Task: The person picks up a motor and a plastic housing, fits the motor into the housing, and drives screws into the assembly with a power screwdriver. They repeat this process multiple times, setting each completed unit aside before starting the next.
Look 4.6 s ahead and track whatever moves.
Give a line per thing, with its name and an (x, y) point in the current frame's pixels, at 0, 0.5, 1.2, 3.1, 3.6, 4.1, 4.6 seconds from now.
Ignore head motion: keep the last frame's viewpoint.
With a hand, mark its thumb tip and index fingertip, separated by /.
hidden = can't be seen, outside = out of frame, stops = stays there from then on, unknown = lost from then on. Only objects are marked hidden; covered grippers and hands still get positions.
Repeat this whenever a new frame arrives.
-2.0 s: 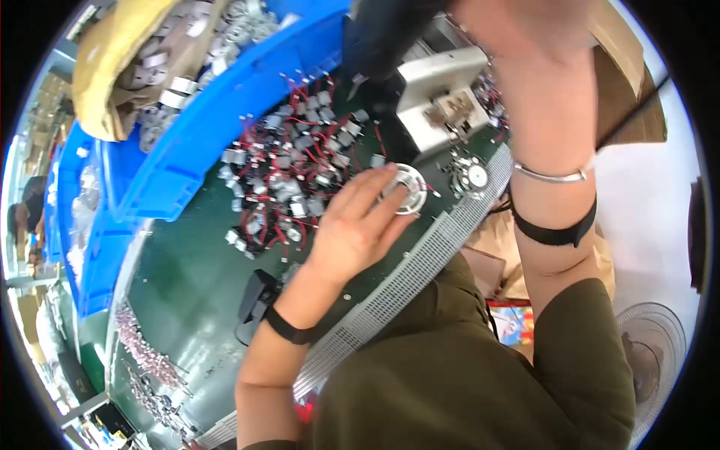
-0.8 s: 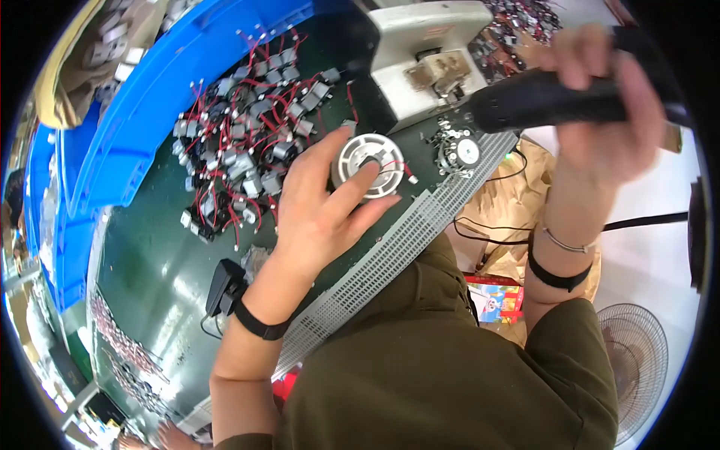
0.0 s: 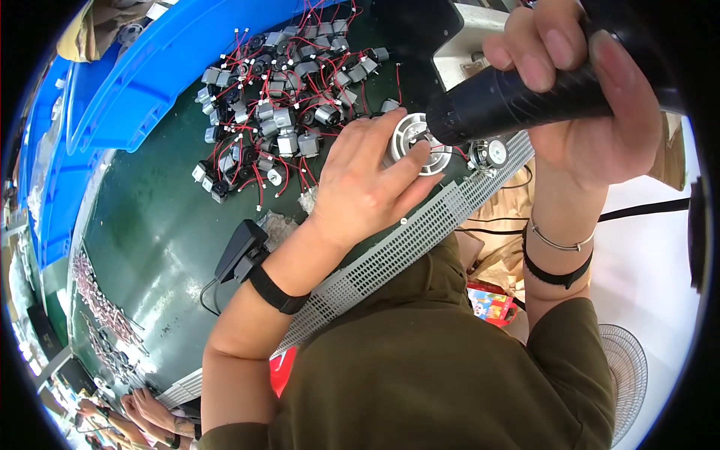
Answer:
white round housing with motor: (421, 144) (417, 142) (417, 144) hidden (90, 254) hidden hidden
white round plastic housing: hidden hidden hidden hidden (134, 14) outside (387, 143)
small grey motor with red wires: hidden hidden hidden hidden hidden (268, 141) (446, 87)
left hand: (426, 178)/(422, 148) (429, 179)/(424, 149) (430, 178)/(424, 148) (157, 10)/outside (128, 35)/(130, 8) unknown

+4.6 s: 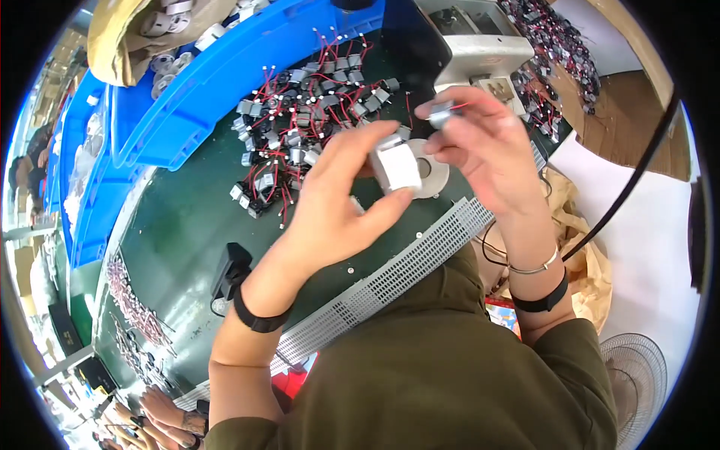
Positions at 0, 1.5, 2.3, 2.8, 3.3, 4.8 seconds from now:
black power screwdriver: (353, 3) (353, 3) (353, 3) (353, 3) (353, 3) (604, 97)
white round plastic housing: (396, 165) (446, 169) (426, 166) (425, 169) (430, 169) hidden
small grey motor with red wires: (441, 114) (519, 123) (449, 159) (428, 171) hidden hidden
left hand: (403, 196)/(389, 130) (458, 188)/(450, 150) (436, 195)/(431, 128) (429, 198)/(429, 129) (432, 206)/(428, 148) unknown
right hand: (456, 125)/(433, 94) (531, 135)/(527, 113) (459, 172)/(457, 138) (446, 178)/(434, 158) outside (603, 60)/(584, 38)

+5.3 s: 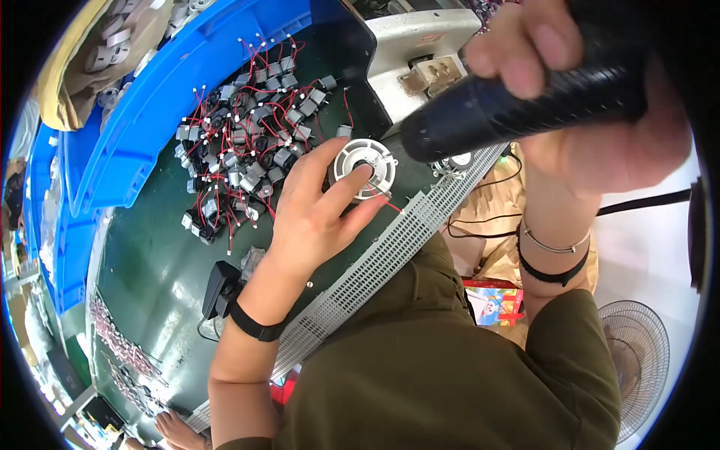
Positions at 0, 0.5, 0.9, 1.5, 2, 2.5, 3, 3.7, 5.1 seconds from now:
black power screwdriver: (540, 96) (500, 70) (511, 53) (557, 49) (479, 15) outside hidden hidden hidden
white round plastic housing: (364, 170) (362, 172) (359, 165) (290, 185) (124, 323) (124, 323) (124, 323) hidden hidden
small grey motor with red wires: (364, 171) (363, 174) (275, 221) (170, 288) (124, 323) hidden hidden hidden hidden
white round plastic housing: hidden hidden hidden hidden hidden hidden (103, 208) (83, 292) (360, 166)
left hand: (374, 202)/(363, 171) (379, 204)/(367, 174) (381, 202)/(370, 170) (311, 198)/(271, 159) (82, 239)/(60, 220) (161, 59)/(155, 47) (129, 223)/(84, 177) (76, 305)/(60, 280) (377, 198)/(361, 138)

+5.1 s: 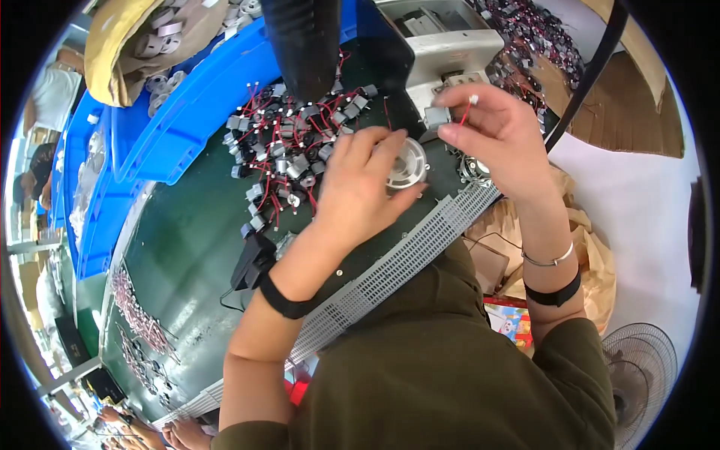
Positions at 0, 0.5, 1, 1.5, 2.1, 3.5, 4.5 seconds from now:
black power screwdriver: (304, 39) (304, 39) outside (557, 35) (551, 65) (559, 87) (493, 81)
small grey motor with red wires: (436, 117) (399, 166) (404, 170) (398, 170) (393, 174) (396, 172) (411, 171)
left hand: (414, 194)/(404, 138) (407, 196)/(397, 133) (404, 197)/(407, 170) (399, 196)/(400, 170) (394, 200)/(397, 174) (404, 199)/(400, 173) (415, 196)/(409, 171)
right hand: (443, 135)/(435, 100) (422, 173)/(406, 161) unknown

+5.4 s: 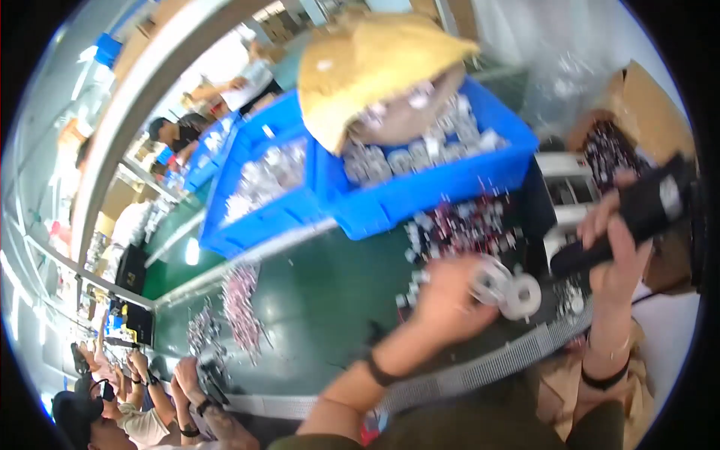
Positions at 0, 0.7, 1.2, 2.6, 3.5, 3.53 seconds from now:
black power screwdriver: (624, 219) (595, 167) (483, 176) stops
white round plastic housing: (491, 281) (265, 301) (265, 301) (265, 301) hidden hidden
small grey motor with red wires: hidden (402, 251) hidden (556, 291) (525, 290) (521, 291)
white round plastic housing: hidden hidden hidden (447, 238) (516, 295) (515, 294)
white round plastic housing: hidden hidden hidden (465, 231) (477, 241) (477, 241)
left hand: (482, 299)/(478, 272) (403, 259)/(404, 238) (462, 290)/(466, 260) (446, 231)/(444, 219) (511, 317)/(520, 273) (511, 316)/(520, 273)
right hand: (597, 221)/(605, 169) (566, 185)/(573, 158) (464, 283)/(459, 263) (554, 301)/(558, 280) (530, 299)/(530, 279) (528, 298)/(527, 280)

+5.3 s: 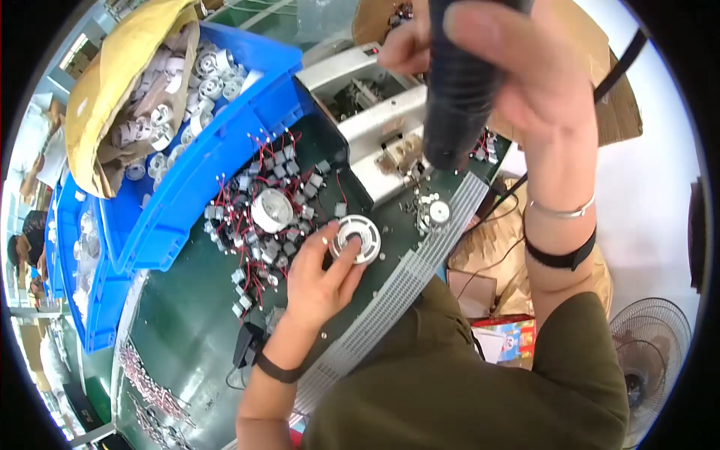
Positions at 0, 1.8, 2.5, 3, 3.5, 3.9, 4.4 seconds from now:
black power screwdriver: (467, 67) (497, 129) (430, 157) (420, 162) (443, 134) (408, 88) (378, 73)
small grey motor with red wires: (353, 241) (362, 235) (365, 231) (366, 230) (365, 229) (166, 309) hidden
white round plastic housing: (354, 240) (362, 235) (363, 232) (363, 231) (360, 232) (165, 311) (138, 350)
left hand: (358, 264)/(356, 241) (369, 257)/(361, 236) (375, 254)/(365, 235) (375, 253)/(365, 233) (378, 253)/(365, 234) (176, 311)/(147, 301) (296, 215)/(263, 176)
right hand: (400, 26)/outside (488, 103)/(463, 50) (388, 118)/(376, 54) (338, 151)/(349, 65) (388, 182)/(350, 112) (357, 110)/(338, 66) (344, 79)/(367, 41)

